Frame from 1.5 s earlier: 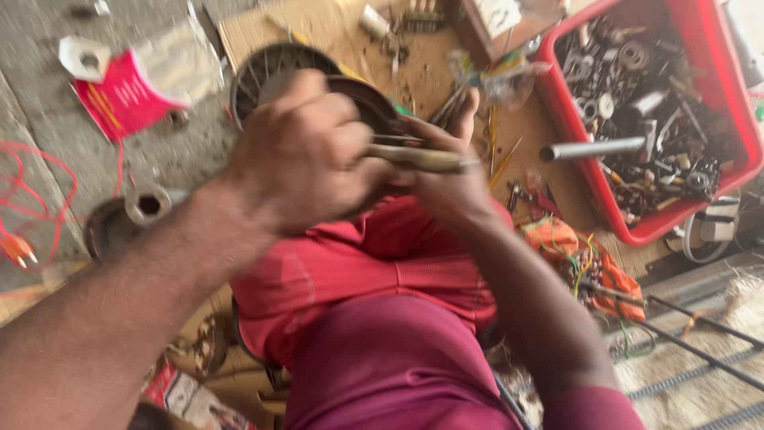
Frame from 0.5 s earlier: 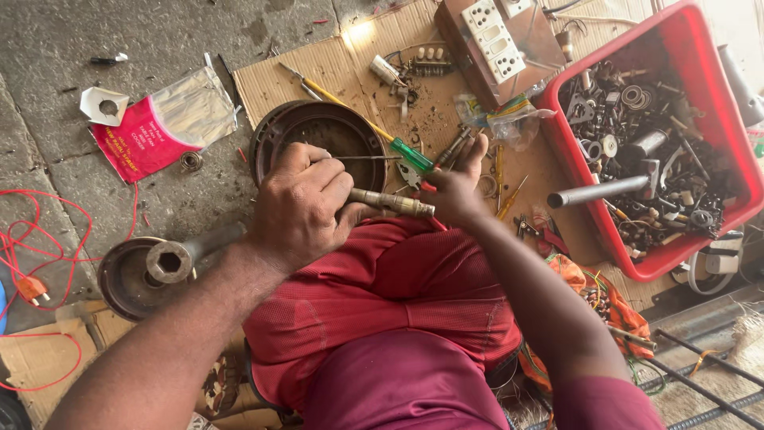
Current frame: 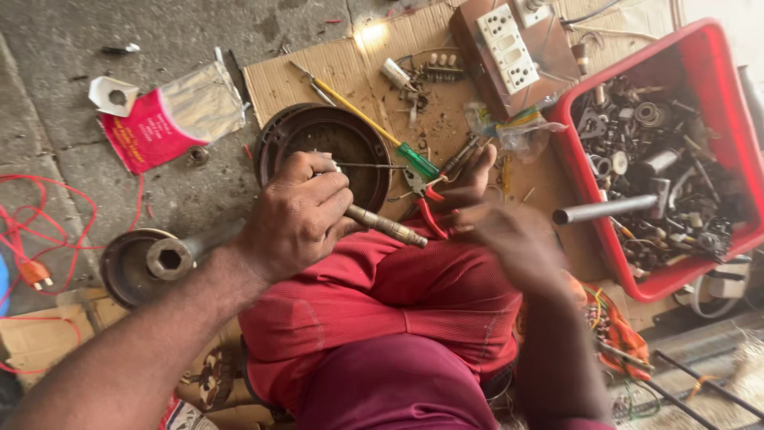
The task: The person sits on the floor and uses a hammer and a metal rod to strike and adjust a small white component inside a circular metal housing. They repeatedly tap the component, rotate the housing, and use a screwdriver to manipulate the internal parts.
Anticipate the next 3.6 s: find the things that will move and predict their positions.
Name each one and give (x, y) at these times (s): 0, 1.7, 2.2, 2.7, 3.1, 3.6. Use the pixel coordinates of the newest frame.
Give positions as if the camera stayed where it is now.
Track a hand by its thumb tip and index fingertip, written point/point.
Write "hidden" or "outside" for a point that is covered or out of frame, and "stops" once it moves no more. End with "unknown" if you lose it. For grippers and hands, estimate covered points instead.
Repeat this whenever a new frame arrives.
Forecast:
thick brass-coloured metal rod: (382, 223) (418, 187) (422, 182) (421, 197) (421, 210) (408, 208)
small white-metal shaft fitting with thin pin: (330, 168) hidden hidden (353, 186) (334, 173) (325, 170)
right hand: (481, 211)/(463, 201) (413, 206)/(416, 194) (410, 199)/(412, 190) unknown

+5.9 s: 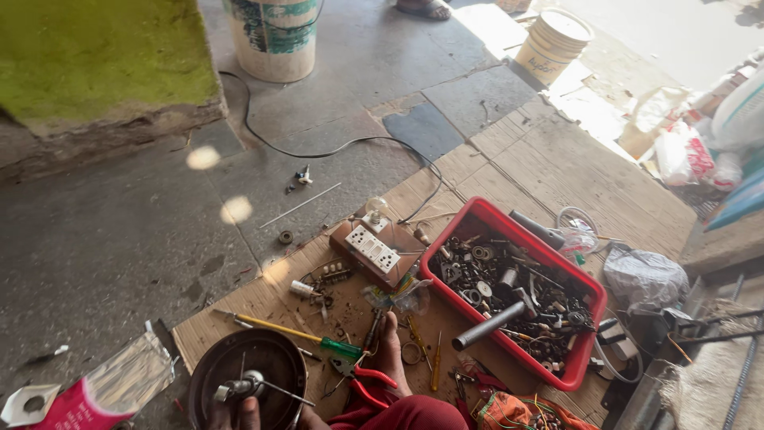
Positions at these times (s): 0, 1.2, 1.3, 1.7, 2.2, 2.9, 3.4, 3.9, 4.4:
thick brass-coloured metal rod: hidden hidden hidden (329, 361) (318, 362) (292, 377) (286, 375) (294, 364) (295, 365)
small white-metal shaft fitting with thin pin: (242, 386) (247, 382) (244, 377) (240, 378) (245, 379) (244, 381) (234, 379) (243, 374) (256, 372)
left hand: (228, 396)/(208, 386) (305, 404)/(215, 376) (303, 404)/(216, 371) (275, 399)/(219, 367) (260, 407)/(226, 362) (249, 381)/(254, 355) (237, 377)/(229, 362) (221, 374)/(238, 359) (237, 372)/(244, 366)
right hand: outside/(294, 414) (450, 302)/(440, 294) (454, 297)/(449, 288) (347, 369)/(338, 350) (332, 362)/(323, 353) (305, 379)/(299, 371) (302, 382)/(292, 366) (309, 374)/(299, 356) (317, 369)/(301, 353)

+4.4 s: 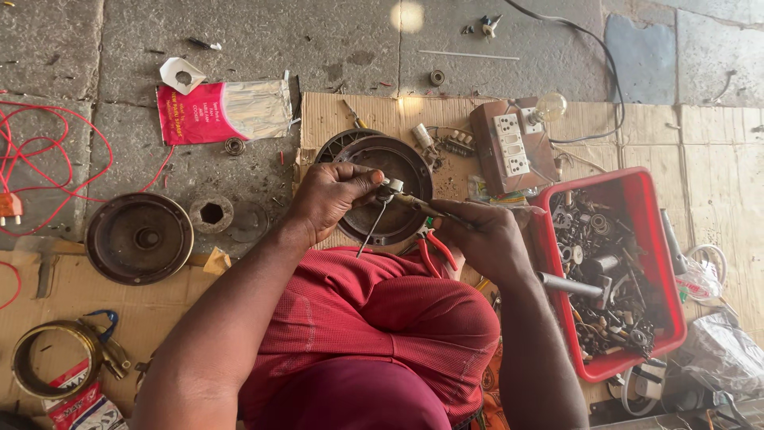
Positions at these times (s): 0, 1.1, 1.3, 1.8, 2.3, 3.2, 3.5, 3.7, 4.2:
thick brass-coloured metal rod: (425, 208) (425, 204) (458, 205) (467, 206) (453, 209) (435, 210) (437, 206) (435, 209) (471, 206)
small white-metal shaft fitting with thin pin: (389, 189) (378, 176) (380, 174) (393, 179) (381, 179) (383, 181) (385, 179) (388, 183) (379, 184)
left hand: (377, 177)/(381, 177) (365, 170)/(369, 169) (364, 185)/(368, 171) (375, 176)/(380, 168) (372, 161)/(371, 165) (373, 168)/(377, 165) (384, 213)/(373, 168) (370, 193)/(380, 165) (345, 206)/(370, 157)
right hand: (444, 225)/(435, 202) (437, 224)/(438, 204) (473, 221)/(469, 207) (479, 221)/(463, 214) (448, 223)/(442, 211) (423, 219)/(423, 207) (424, 218)/(424, 203) (417, 221)/(420, 205) (466, 221)/(461, 215)

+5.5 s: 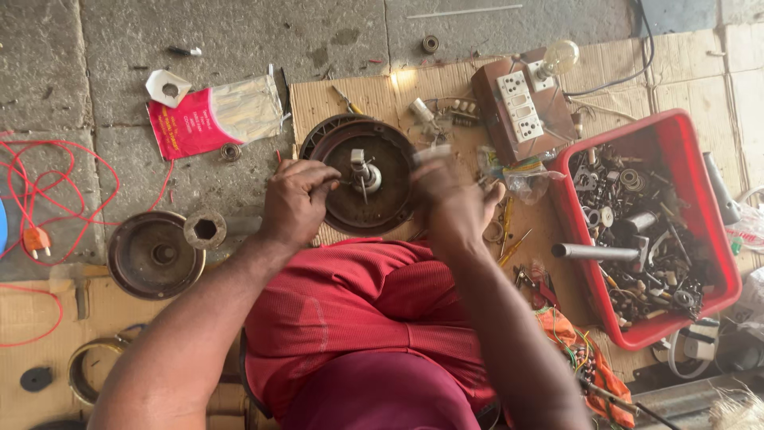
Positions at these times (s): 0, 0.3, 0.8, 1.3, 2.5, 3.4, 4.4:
thick brass-coloured metal rod: (432, 158) (384, 158) (482, 130) (439, 142) (403, 220) (377, 181) (409, 159)
small white-metal shaft fitting with thin pin: (363, 171) (363, 171) (363, 171) (363, 171) (361, 160) (336, 159) (360, 166)
left hand: (337, 183)/(338, 178) (336, 187)/(338, 179) (335, 188)/(336, 181) (337, 189)/(336, 182) (368, 163)/(361, 146) (344, 160)/(338, 161) (374, 179)/(372, 158)
right hand: (413, 183)/(404, 177) (432, 172)/(420, 162) (442, 175)/(439, 166) (451, 166)/(442, 156) (406, 242)/(413, 223) (359, 205)/(368, 200) (389, 181)/(391, 177)

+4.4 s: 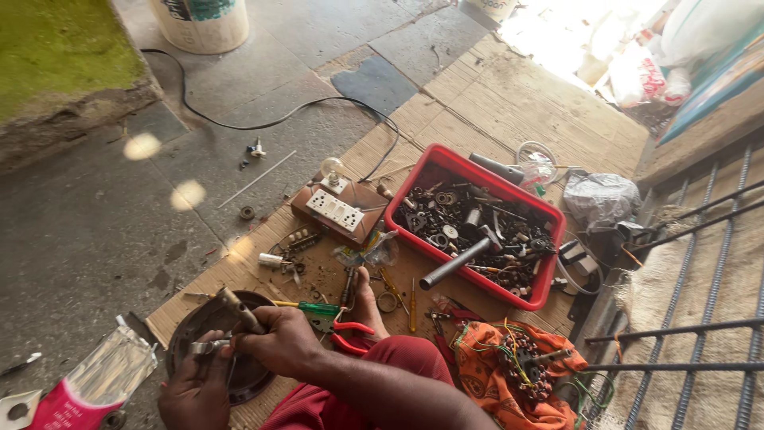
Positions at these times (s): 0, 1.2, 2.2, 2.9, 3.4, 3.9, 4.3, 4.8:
thick brass-coloured metal rod: (242, 313) (231, 285) (237, 286) (238, 288) (243, 290) (282, 279) (223, 315) (260, 316)
small white-metal shaft fitting with thin pin: (209, 348) (208, 332) (209, 336) (214, 329) (220, 333) (224, 325) stops
left hand: (228, 348)/(216, 334) (227, 336)/(224, 327) (222, 332)/(217, 326) (233, 325)/(230, 318) (239, 327)/(235, 321) (230, 332)/(216, 335) (223, 329)/(209, 330) (224, 321)/(207, 315)
right hand: (235, 341)/(237, 336) (221, 309)/(240, 315) (225, 310)/(235, 311) (227, 313)/(247, 320) (233, 311)/(249, 318) (264, 304)/(265, 296) (236, 352)/(244, 342) (257, 339)/(264, 334)

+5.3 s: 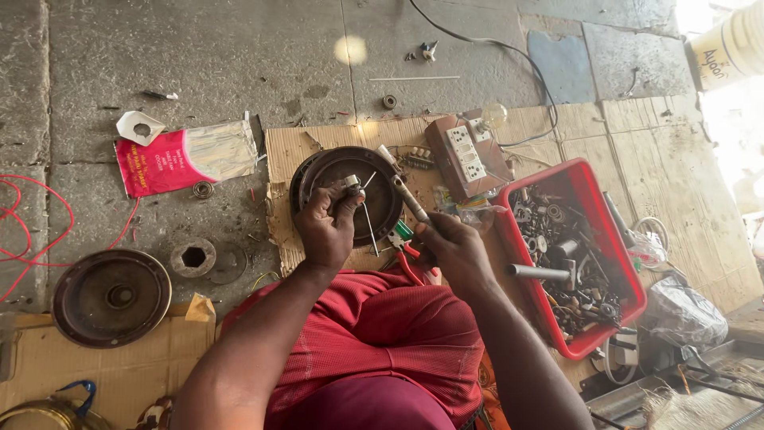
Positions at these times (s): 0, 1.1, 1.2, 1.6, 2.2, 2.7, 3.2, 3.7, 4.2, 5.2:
thick brass-coloured metal rod: (412, 203) (439, 174) (434, 183) (385, 180) (399, 159) (408, 164) (404, 169) (417, 172) (455, 109) (551, 78)
left hand: (358, 193)/(350, 185) (345, 195)/(347, 177) (344, 193)/(348, 179) (343, 188)/(345, 177) (340, 183)/(345, 179) (350, 190)/(350, 174) stops
right hand: (420, 227)/(415, 222) (436, 205)/(436, 183) (413, 212)/(414, 184) (364, 195)/(365, 190) (377, 172)/(372, 179) (384, 174)/(381, 185) (382, 179)/(379, 186) (425, 222)/(420, 203) (469, 198)/(470, 176) (507, 170)/(493, 160)

